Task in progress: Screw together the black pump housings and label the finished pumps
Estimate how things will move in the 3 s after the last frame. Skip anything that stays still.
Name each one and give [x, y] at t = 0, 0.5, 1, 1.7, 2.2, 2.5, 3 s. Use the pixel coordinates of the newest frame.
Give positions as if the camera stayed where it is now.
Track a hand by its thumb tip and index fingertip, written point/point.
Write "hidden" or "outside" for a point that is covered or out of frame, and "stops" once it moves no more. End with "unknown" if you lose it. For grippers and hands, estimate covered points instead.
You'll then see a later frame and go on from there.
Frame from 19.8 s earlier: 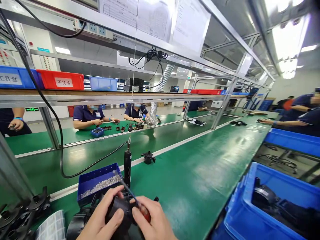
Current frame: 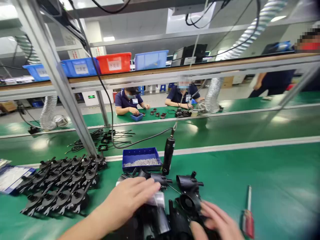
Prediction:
sheet of silver labels: [153, 201] [161, 204] [157, 214] [158, 230] [156, 225] [162, 231] [162, 233]
small silver label: hidden hidden hidden hidden hidden [180, 190] [198, 195]
left hand: [136, 194]/[155, 185] [156, 214]/[150, 174] [159, 211]/[152, 187] [158, 204]/[151, 209] [157, 201]/[149, 209] [155, 199]/[155, 204] [155, 203]/[152, 214]

